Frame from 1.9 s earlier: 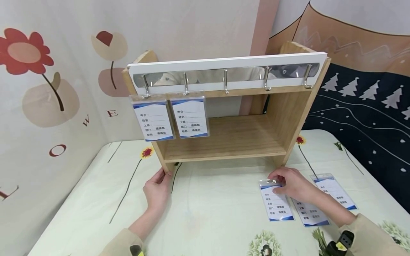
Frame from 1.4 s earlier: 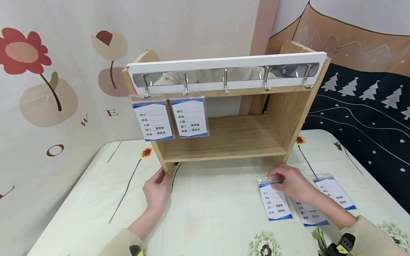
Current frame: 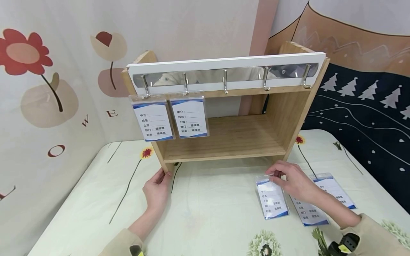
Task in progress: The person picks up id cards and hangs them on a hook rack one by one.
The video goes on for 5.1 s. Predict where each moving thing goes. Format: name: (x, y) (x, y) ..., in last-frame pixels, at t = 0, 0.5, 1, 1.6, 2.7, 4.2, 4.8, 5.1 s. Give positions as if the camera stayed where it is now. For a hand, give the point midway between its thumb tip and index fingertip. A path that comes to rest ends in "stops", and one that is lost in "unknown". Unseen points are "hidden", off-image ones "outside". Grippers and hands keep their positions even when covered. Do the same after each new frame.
blue and white ID card in clear sleeve: (272, 198) (268, 194) (266, 189) (258, 173) (239, 136) (224, 119) stops
right hand: (264, 178) (264, 177) (263, 174) (256, 158) (246, 117) (227, 89) stops

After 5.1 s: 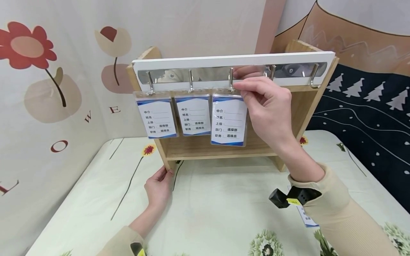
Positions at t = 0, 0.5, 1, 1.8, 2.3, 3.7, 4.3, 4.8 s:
blue and white ID card in clear sleeve: (229, 119) (231, 120) (233, 121) (236, 122) (237, 122) (226, 111) (228, 113) (229, 115)
right hand: (233, 87) (234, 84) (233, 84) (232, 83) (232, 84) (231, 90) (234, 101) (236, 100)

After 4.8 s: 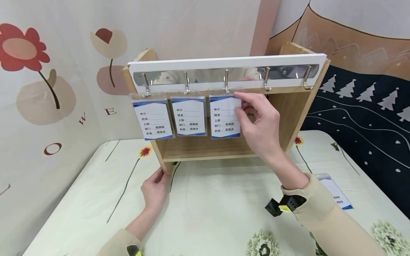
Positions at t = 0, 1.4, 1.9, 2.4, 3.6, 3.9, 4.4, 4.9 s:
blue and white ID card in clear sleeve: (302, 211) (302, 211) (310, 205) (307, 205) (304, 210) (303, 209) (298, 202) (293, 200)
right hand: (232, 101) (300, 183) (297, 188) (296, 190) (297, 193) (298, 191) (295, 184) (292, 181)

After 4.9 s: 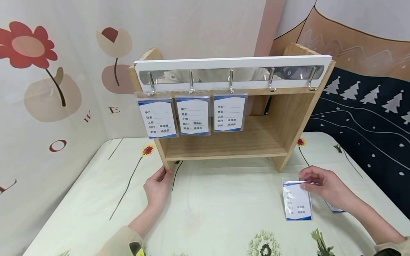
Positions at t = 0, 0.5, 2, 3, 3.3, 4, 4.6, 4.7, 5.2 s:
blue and white ID card in clear sleeve: (297, 199) (295, 195) (284, 158) (284, 138) (282, 130) (277, 118) (275, 119) (274, 118) (270, 117)
right hand: (295, 182) (292, 176) (284, 142) (287, 119) (287, 109) (282, 91) (278, 90) stops

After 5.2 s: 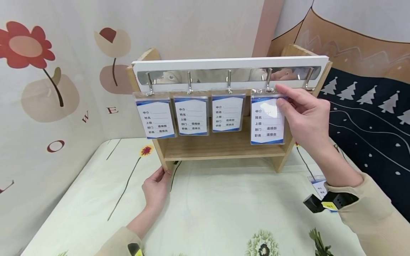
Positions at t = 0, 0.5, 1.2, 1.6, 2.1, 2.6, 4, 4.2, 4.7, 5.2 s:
right hand: (274, 92) (271, 92) (271, 93) (274, 96) (285, 107) (290, 125) (312, 161) (314, 161) (318, 167) (320, 173)

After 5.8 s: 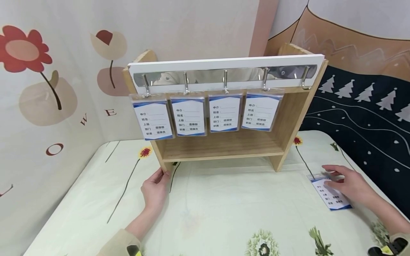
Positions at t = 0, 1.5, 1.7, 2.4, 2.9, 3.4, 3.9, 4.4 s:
blue and white ID card in clear sleeve: (331, 193) (330, 195) (330, 195) (330, 195) (325, 192) (320, 189) (312, 185) (307, 185)
right hand: (319, 176) (321, 178) (319, 178) (319, 180) (318, 177) (315, 172) (313, 170) (308, 168)

